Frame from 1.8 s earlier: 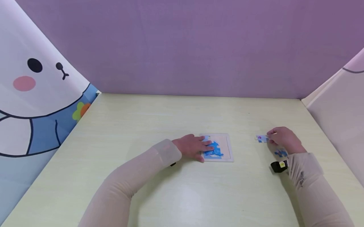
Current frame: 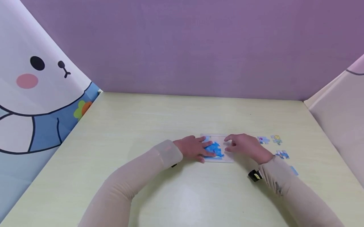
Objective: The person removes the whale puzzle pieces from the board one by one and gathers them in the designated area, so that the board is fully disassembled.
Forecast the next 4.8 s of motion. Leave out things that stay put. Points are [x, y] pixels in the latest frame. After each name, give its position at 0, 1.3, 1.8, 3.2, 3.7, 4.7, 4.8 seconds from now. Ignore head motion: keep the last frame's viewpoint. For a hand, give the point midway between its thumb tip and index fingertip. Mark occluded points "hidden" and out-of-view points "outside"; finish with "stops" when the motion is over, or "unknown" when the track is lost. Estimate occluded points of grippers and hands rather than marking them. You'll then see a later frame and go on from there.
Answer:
solid blue whale-body puzzle piece: [215, 146] [215, 146] [215, 146] [215, 146] [217, 144] [238, 146] [241, 146]
right hand: [224, 146] [216, 147] [216, 146] [215, 143] [217, 141] [237, 142] [239, 142]

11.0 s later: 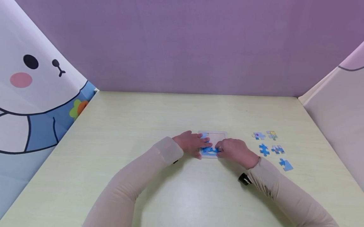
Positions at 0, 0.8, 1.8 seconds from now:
blue whale-belly edge puzzle piece: [213, 151] [212, 151] [237, 150]
right hand: [216, 153] [216, 152] [240, 149]

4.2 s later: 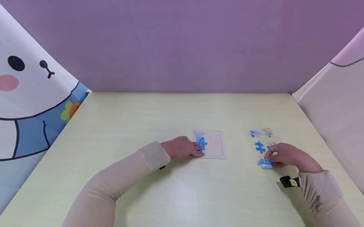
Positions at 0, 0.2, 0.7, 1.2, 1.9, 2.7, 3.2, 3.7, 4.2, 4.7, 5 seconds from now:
right hand: [268, 160] [268, 160] [268, 160] [264, 157] [237, 143] [220, 138] [211, 138] [206, 139] stops

